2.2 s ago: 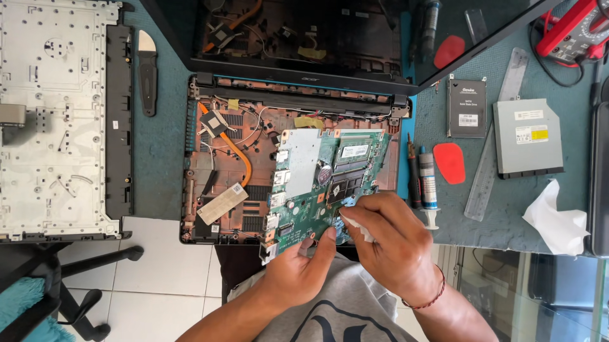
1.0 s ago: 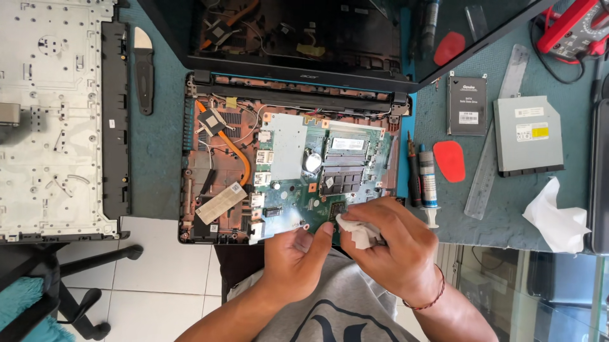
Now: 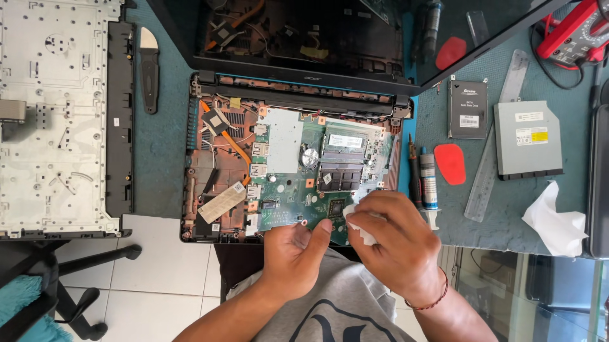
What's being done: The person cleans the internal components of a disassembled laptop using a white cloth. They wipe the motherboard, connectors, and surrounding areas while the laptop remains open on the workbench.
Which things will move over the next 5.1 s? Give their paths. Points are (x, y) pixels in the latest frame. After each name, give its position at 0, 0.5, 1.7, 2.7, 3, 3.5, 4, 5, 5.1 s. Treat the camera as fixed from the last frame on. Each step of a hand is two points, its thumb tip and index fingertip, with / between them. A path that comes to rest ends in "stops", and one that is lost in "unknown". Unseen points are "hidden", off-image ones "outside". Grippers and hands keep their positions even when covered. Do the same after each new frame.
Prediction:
green laptop motherboard: (317, 175) (312, 175) (311, 174) (314, 181) (314, 181) (313, 188) stops
small white cleaning cloth: (358, 220) (349, 212) (348, 209) (340, 220) (363, 229) (343, 230) (340, 229) (336, 222) (342, 227)
left hand: (326, 224)/(301, 252) (322, 223)/(302, 251) (323, 222)/(313, 240) (325, 228)/(335, 220) (324, 231)/(307, 264) (326, 235)/(336, 216) (324, 238)/(334, 217) (321, 234)/(333, 208) (322, 235)/(330, 204)
right hand: (351, 212)/(351, 220) (345, 220)/(342, 219) (348, 217)/(340, 219) (345, 220)/(336, 221) (362, 217)/(352, 217) (331, 227)/(341, 231) (342, 219)/(335, 226) (344, 217)/(335, 219) (350, 215)/(339, 222)

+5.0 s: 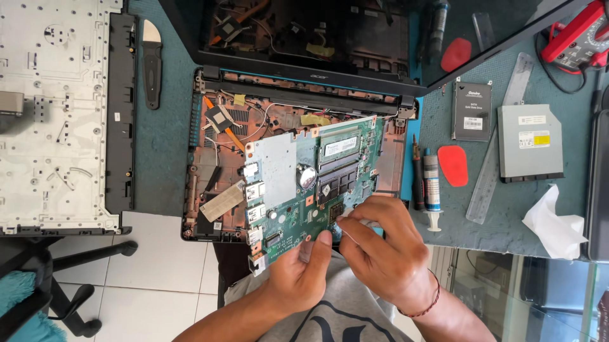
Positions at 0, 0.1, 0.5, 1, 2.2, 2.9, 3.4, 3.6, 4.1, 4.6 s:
green laptop motherboard: (313, 188) (314, 186) (320, 186) (330, 182) (311, 180) (305, 176) stops
small white cleaning cloth: (343, 223) (348, 228) (362, 224) (360, 226) (354, 216) (353, 221) (366, 212) (386, 225) (346, 233) (337, 235)
left hand: (326, 235)/(338, 209) (327, 236)/(335, 205) (329, 238)/(343, 222) (329, 234)/(343, 224) (314, 234)/(314, 244) (311, 231)/(312, 239) (311, 230)/(290, 255) (305, 225)/(289, 244) (309, 229)/(315, 214) (310, 227)/(315, 204)
right hand: (350, 218)/(341, 221) (357, 216)/(346, 223) (344, 226)/(347, 226) (347, 231)/(349, 227) (340, 226)/(338, 222) (336, 220)/(334, 217) (375, 211)/(357, 216) (384, 220)/(382, 212) (341, 224)/(337, 218) (332, 234)/(334, 223)

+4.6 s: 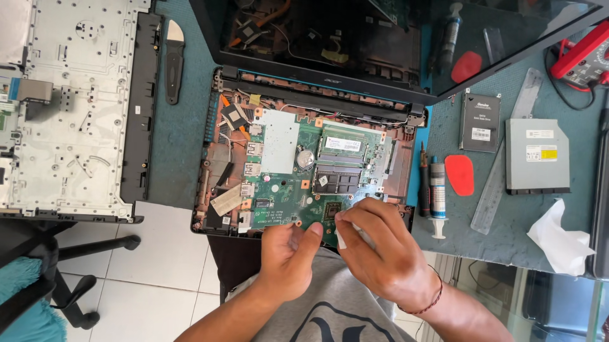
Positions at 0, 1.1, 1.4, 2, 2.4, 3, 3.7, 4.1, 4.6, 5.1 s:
green laptop motherboard: (313, 177) (322, 177) (322, 178) (311, 176) (317, 176) (329, 186) (329, 186) (325, 186) (322, 189) (320, 186)
small white cleaning cloth: (346, 232) (347, 236) (391, 239) (442, 222) (423, 225) (390, 230) (367, 212) (366, 212) (355, 217) (361, 217)
left hand: (319, 224)/(325, 202) (325, 226)/(336, 211) (319, 222)/(307, 238) (311, 221)/(279, 243) (320, 222)/(289, 251) (334, 230)/(310, 262) (335, 226)/(342, 200) (333, 227)/(337, 196) (328, 229)/(334, 199) (328, 228)/(333, 199)
right hand: (342, 230)/(343, 220) (347, 236)/(345, 222) (387, 220)/(370, 218) (421, 206)/(436, 202) (400, 229)/(415, 209) (375, 218)/(375, 216) (361, 213)/(353, 208) (361, 211)/(352, 206) (349, 216)/(342, 209) (353, 208)/(349, 206)

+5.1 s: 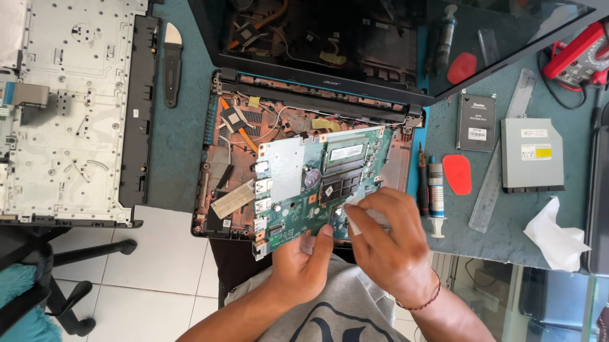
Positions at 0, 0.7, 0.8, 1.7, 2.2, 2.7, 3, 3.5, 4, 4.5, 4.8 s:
green laptop motherboard: (320, 188) (306, 174) (306, 174) (337, 176) (369, 161) (328, 172) (310, 157) (321, 152) (324, 157) (327, 171) (324, 173)
small white cleaning cloth: (362, 219) (433, 214) (427, 214) (423, 224) (443, 220) (416, 210) (447, 216) (454, 225) (449, 222) (448, 212) (437, 206)
heatsink with copper heat pipe: (251, 145) (251, 145) (251, 145) (251, 145) (275, 151) (312, 116) stops
left hand: (328, 230)/(332, 200) (306, 214)/(272, 236) (306, 213)/(273, 233) (328, 217)/(303, 236) (258, 194)/(254, 181) (258, 170)/(264, 154) (244, 174)/(245, 157) (255, 176)/(258, 154) (259, 185)/(258, 164) (263, 182)/(268, 166) (262, 179)/(266, 164)
right hand: (353, 209)/(349, 207) (431, 213)/(419, 202) (425, 210)/(412, 197) (401, 218)/(392, 210) (429, 203)/(453, 216) (390, 208)/(386, 205) (446, 205)/(432, 193) (430, 223)/(438, 207) (424, 221)/(433, 203) (429, 203)/(441, 193) (409, 193)/(416, 182)

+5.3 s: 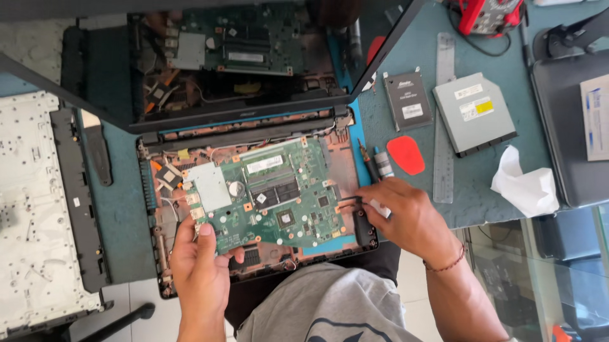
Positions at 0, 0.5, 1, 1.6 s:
green laptop motherboard: (265, 195) (272, 195) (272, 196) (280, 194)
small white cleaning cloth: (379, 207) (409, 196) (436, 185) (446, 173)
left hand: (204, 227)/(209, 213) (211, 226)/(215, 209) (226, 223)/(200, 198) (263, 235)/(201, 189)
right hand: (365, 204)/(358, 193) (373, 196)/(368, 190) (439, 187)/(426, 174) (388, 183)/(400, 177)

